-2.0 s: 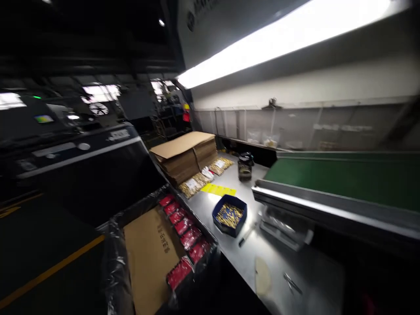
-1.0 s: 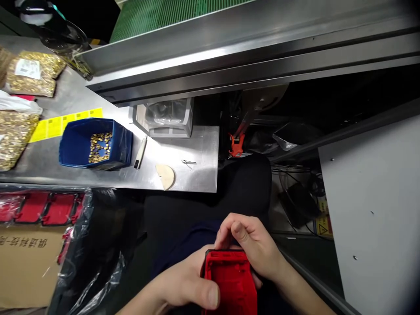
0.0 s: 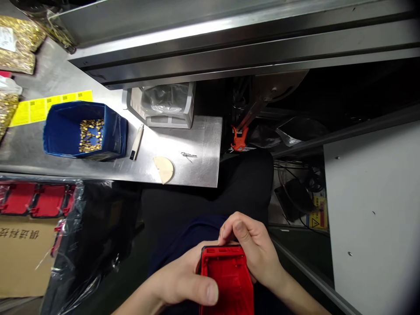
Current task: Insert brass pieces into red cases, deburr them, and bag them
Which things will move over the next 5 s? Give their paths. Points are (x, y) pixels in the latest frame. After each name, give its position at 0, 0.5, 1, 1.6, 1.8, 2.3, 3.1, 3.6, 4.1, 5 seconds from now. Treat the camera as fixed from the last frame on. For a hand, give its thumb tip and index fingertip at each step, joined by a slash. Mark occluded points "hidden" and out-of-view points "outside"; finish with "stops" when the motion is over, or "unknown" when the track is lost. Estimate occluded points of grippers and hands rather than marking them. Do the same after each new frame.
red plastic case with black rim: (227, 281) (227, 281) (225, 282) (215, 278) (212, 277) (194, 282) (195, 270) (210, 258) (213, 258) (211, 266)
metal nail clipper: (189, 156) (189, 156) (189, 156) (189, 156) (189, 156) (189, 156) (227, 188) (216, 232) (216, 234) (218, 237)
left hand: (221, 299)/(245, 280) (221, 294)/(245, 274) (220, 291)/(245, 273) (203, 287)/(238, 246) (198, 285)/(236, 244) outside/(220, 238) (178, 287)/(216, 227) (209, 265)/(231, 226) (214, 270)/(232, 234) (210, 279)/(227, 240)
right hand: (234, 220)/(225, 241) (238, 221)/(232, 242) (237, 220)/(231, 239) (244, 197)/(246, 191) (238, 197)/(241, 194) (201, 168)/(202, 172) (219, 193)/(220, 189) (218, 241)/(210, 232) (219, 243)/(212, 235) (217, 246)/(214, 238)

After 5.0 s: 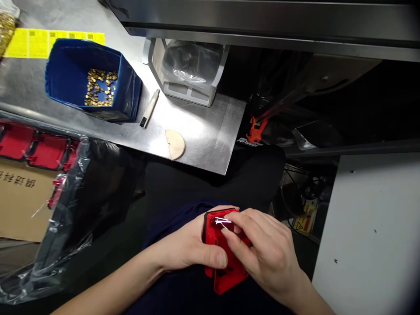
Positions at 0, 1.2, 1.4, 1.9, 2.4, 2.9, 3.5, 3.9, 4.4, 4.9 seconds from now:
red plastic case with black rim: (226, 250) (227, 251) (227, 252) (226, 251) (225, 252) (225, 240) (219, 224) (217, 225) (219, 231) (218, 231)
metal nail clipper: (224, 222) (228, 221) (224, 222) (223, 220) (222, 222) (238, 218) (219, 225) (218, 227) (227, 223) (220, 223)
left hand: (230, 265)/(241, 227) (225, 257)/(239, 212) (224, 258)/(236, 210) (225, 252)/(239, 213) (226, 254)/(239, 217) (222, 254)/(233, 203) (233, 267)/(228, 198) (232, 264)/(228, 197) (226, 256)/(228, 197) (231, 267)/(229, 199)
right hand: (228, 231)/(226, 223) (237, 231)/(230, 222) (234, 232)/(226, 223) (232, 229)/(224, 222) (235, 231)/(225, 222) (240, 226)/(236, 220) (220, 233)/(218, 237) (217, 232)/(216, 238) (226, 233)/(224, 233) (223, 233)/(217, 225)

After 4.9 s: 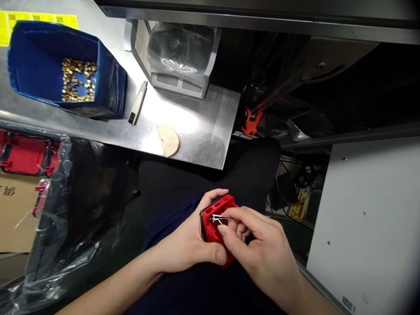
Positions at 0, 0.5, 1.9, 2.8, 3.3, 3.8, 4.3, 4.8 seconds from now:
red plastic case with black rim: (219, 227) (222, 229) (179, 206) (177, 207) (214, 203) (191, 208) (189, 203) (160, 228)
metal nail clipper: (221, 219) (230, 211) (203, 137) stops
left hand: (235, 262)/(228, 195) (227, 252)/(228, 193) (158, 216)/(183, 172) (138, 192)/(165, 175) (180, 194)/(186, 181) (173, 197)/(190, 192) (175, 190)/(191, 192) (144, 208)/(165, 193)
right hand: (225, 229)/(218, 221) (234, 215)/(229, 212) (184, 239)/(184, 223) (193, 224)/(179, 224) (227, 199)/(219, 203) (203, 180)/(187, 188) (197, 194)/(190, 195) (179, 197)/(179, 213)

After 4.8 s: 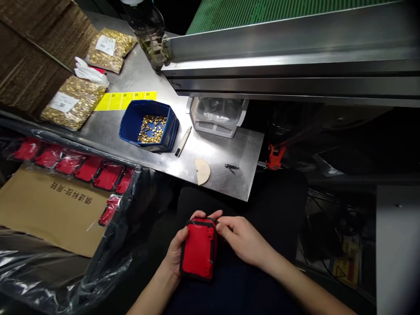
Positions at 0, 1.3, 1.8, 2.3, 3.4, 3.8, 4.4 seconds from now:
red plastic case with black rim: (199, 249) (215, 282) (219, 283) (218, 281) (217, 277) stops
beige half-round pad: (203, 171) (257, 296) (248, 277) (245, 280) (245, 276) (243, 295) (244, 276)
left hand: (188, 228)/(203, 217) (204, 236)/(225, 236) (211, 236)/(227, 236) (214, 235)/(229, 239) (216, 230)/(232, 242) stops
right hand: (215, 222)/(212, 238) (239, 289)/(246, 289) (241, 286)/(256, 296) (242, 288)/(260, 297) (241, 285)/(254, 292) (242, 298)/(255, 303) (240, 291)/(252, 296)

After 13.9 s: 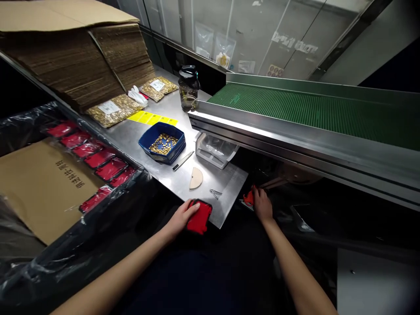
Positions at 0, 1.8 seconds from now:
red plastic case with black rim: (199, 217) (213, 198)
right hand: (258, 198)/(254, 189) (231, 225)/(226, 223)

